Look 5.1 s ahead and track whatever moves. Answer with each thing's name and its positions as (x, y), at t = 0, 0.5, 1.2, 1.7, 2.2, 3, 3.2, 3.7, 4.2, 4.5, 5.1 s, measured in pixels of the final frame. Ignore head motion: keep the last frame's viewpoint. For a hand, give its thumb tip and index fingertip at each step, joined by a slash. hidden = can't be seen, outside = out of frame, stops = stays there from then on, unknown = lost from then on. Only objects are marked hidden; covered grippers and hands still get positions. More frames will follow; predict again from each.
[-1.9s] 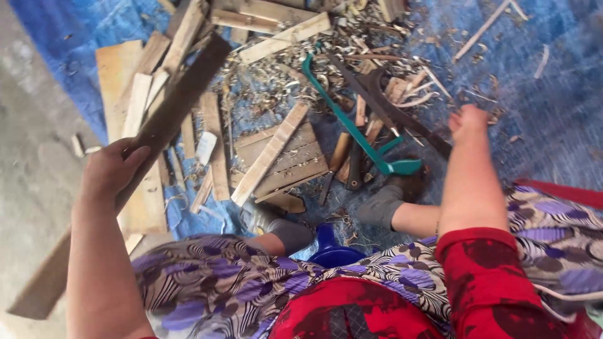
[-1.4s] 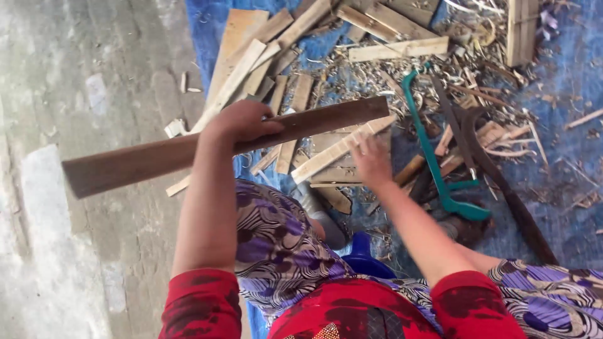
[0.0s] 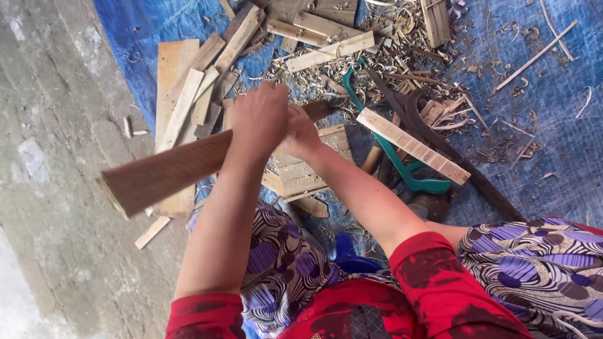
long dark brown wooden plank: (231, 149) (252, 66) (146, 94) (144, 95) (148, 91) (145, 118) (154, 123) (162, 125) (142, 124) (145, 129) (144, 134)
square slatted wooden block: (309, 168) (309, 168) (311, 159) (308, 115) stops
long-handled dark machete: (462, 162) (462, 162) (462, 162) (462, 162) (450, 150) (482, 74) (371, 106) (322, 136) (296, 154) (295, 163) (308, 152)
left hand: (279, 105)/(276, 100) (288, 87)/(260, 54) (110, 69)/(116, 57) (62, 89)/(80, 66) (114, 67)/(114, 56) (66, 102)/(38, 78) (78, 109)/(53, 86) (103, 124)/(87, 110) (73, 125)/(52, 115) (68, 129)/(54, 120) (75, 133)/(58, 124)
right hand: (269, 137)/(268, 116) (297, 124)/(304, 67) (307, 182)/(302, 197) (345, 134)/(344, 131) (469, 167)/(475, 164) (482, 100)/(491, 80) (362, 122)/(368, 93) (314, 138)/(329, 136) (291, 165)/(308, 167) (287, 168)/(304, 168) (300, 152)/(316, 155)

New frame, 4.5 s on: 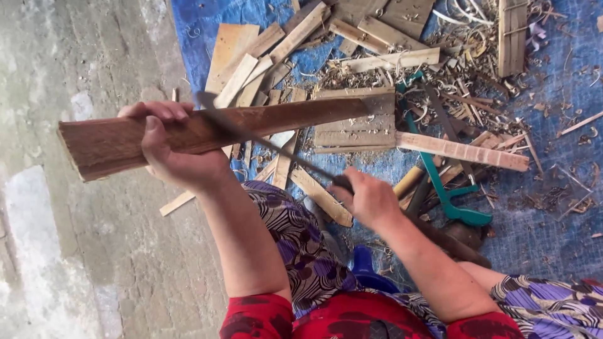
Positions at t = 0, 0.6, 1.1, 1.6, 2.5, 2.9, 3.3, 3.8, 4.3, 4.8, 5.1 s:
long dark brown wooden plank: (217, 129) (218, 135) (224, 155) (230, 156) (240, 131) (233, 117) (222, 107) (212, 106) (206, 95) stops
long-handled dark machete: (345, 183) (357, 172) (371, 171) hidden hidden (339, 242) (324, 219) (323, 235) (333, 221) (329, 217) (382, 215)
left hand: (149, 120)/(138, 108) (157, 126)/(144, 115) (180, 154)/(161, 115) (192, 117)/(128, 126) (155, 94)/(125, 89) (146, 79)/(120, 83) (134, 78)/(100, 76) (120, 75)/(88, 74) (105, 69)/(72, 66) (108, 61)/(82, 59) (112, 60)/(74, 53)
right hand: (330, 182)/(345, 183) (344, 168)/(356, 171) (359, 158)/(377, 151) (441, 254)/(468, 201) (361, 153)/(372, 138) (344, 209)/(351, 209) (331, 212)/(341, 203) (331, 225)/(342, 204) (334, 212)/(345, 203) (329, 202)/(340, 195) (370, 174)/(376, 176)

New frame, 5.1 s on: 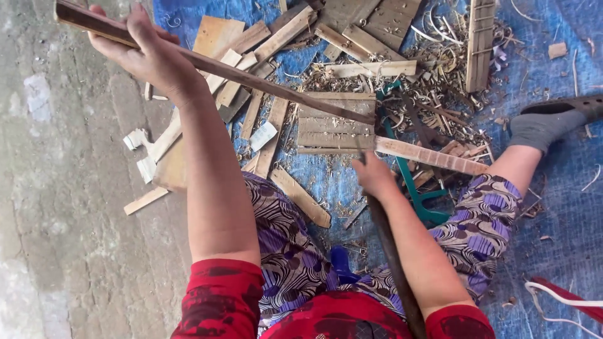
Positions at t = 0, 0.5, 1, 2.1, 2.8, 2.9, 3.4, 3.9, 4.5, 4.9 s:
long dark brown wooden plank: (217, 68) (225, 85) (228, 84) (215, 82) (213, 71) (211, 63) (228, 58) (220, 59) (219, 58) (219, 53)
long-handled dark machete: (369, 188) (336, 168) (342, 169) (325, 189) (356, 170) (368, 166) (367, 166) (348, 167) (341, 173) (371, 166)
left hand: (130, 20)/(90, 9) (155, 48)/(116, 23) (157, 45)/(124, 26) (143, 41)/(105, 19) (117, 30)/(87, 11) (120, 19)/(79, 3) (161, 6)/outside (160, 13)/outside (167, 16)/outside (165, 12)/outside
right hand: (356, 162)/(360, 165) (326, 172)/(337, 165) (334, 172)/(345, 168) (317, 194)/(319, 189) (346, 170)/(350, 173) (358, 165)/(362, 172) (358, 166)/(361, 173) (338, 168)/(340, 172) (332, 173)/(336, 174) (362, 163)/(362, 168)

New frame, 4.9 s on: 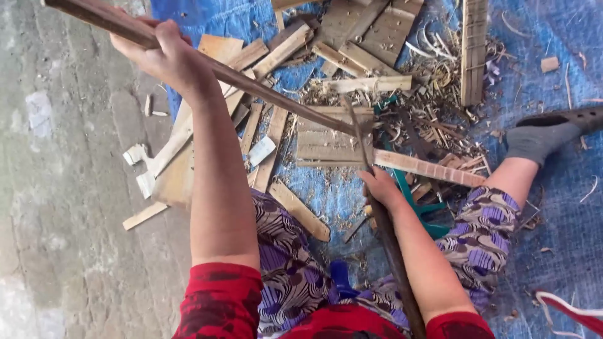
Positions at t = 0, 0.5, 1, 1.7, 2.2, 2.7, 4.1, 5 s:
long dark brown wooden plank: (217, 70) (214, 73) (214, 78) (213, 78) (211, 82) (203, 81) (197, 74) (228, 82)
long-handled dark machete: (370, 175) (335, 176) (337, 176) (323, 183) (328, 186) (338, 177) (371, 177) (349, 185)
left hand: (164, 32)/(115, 10) (161, 41)/(108, 18) (160, 47)/(113, 25) (156, 46)/(105, 31) (145, 46)/(110, 36) (138, 49)/(115, 40) (144, 40)/(62, 28) (201, 52)/(146, 14)
right hand: (361, 173)/(361, 177) (324, 181)/(328, 175) (329, 180)/(334, 175) (312, 189)/(321, 185) (317, 189)/(323, 186) (327, 179)/(334, 175) (364, 178)/(363, 182) (341, 185)/(340, 190)

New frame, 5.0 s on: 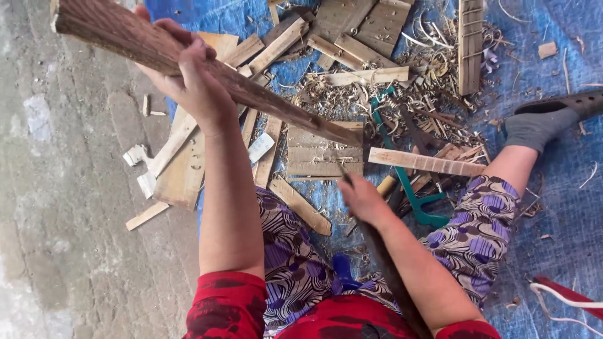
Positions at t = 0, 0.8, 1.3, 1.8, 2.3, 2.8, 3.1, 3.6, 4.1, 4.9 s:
long dark brown wooden plank: (224, 80) (223, 75) (210, 82) (199, 85) (203, 86) (203, 84) (198, 89) (199, 87) (197, 88) (202, 88)
long-handled dark machete: (349, 182) (349, 179) (358, 181) (351, 184) (353, 183) (347, 184) (347, 182) (369, 177) (365, 178) (361, 177)
left hand: (197, 51)/(139, 12) (184, 37)/(149, 18) (151, 48)/(93, 20) (137, 51)/(97, 33) (136, 51)/(103, 38) (127, 45)/(86, 38) (134, 57)/(101, 57) (123, 52)/(83, 44) (120, 50)/(81, 43) (123, 46)/(76, 41)
right hand: (340, 182)/(339, 187) (339, 184)/(344, 186) (349, 183)/(353, 188) (345, 188)/(350, 192) (346, 187)/(348, 187) (337, 187)/(341, 186) (339, 187)/(343, 183) (363, 180)/(368, 182) (358, 181)/(362, 184) (353, 180)/(357, 180)

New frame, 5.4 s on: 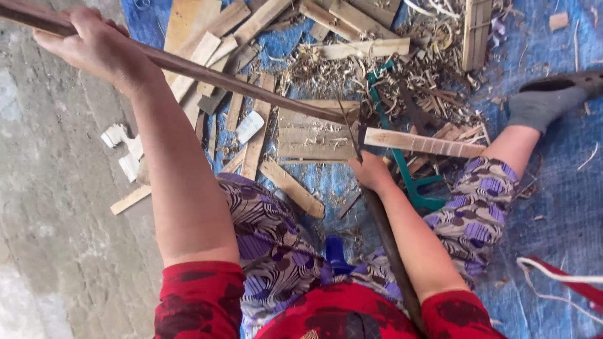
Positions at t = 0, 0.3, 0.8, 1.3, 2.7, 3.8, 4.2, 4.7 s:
long dark brown wooden plank: (179, 66) (184, 69) (193, 64) (195, 81) (189, 74) (163, 73) (159, 68) (170, 67)
long-handled dark machete: (360, 159) (354, 159) (349, 163) (342, 171) (345, 182) (337, 157) (315, 174) (320, 170)
left hand: (76, 17)/(30, 12) (90, 26)/(42, 25) (110, 14)/outside (109, 17)/outside (107, 40)/(55, 4) (52, 61)/(30, 20) (78, 54)/outside (118, 28)/outside
right hand: (352, 162)/(359, 164) (347, 163)/(352, 158) (337, 166)/(335, 159) (331, 174)/(335, 178) (337, 188)/(338, 183) (329, 158)/(335, 161) (307, 184)/(309, 176) (311, 177)/(314, 176)

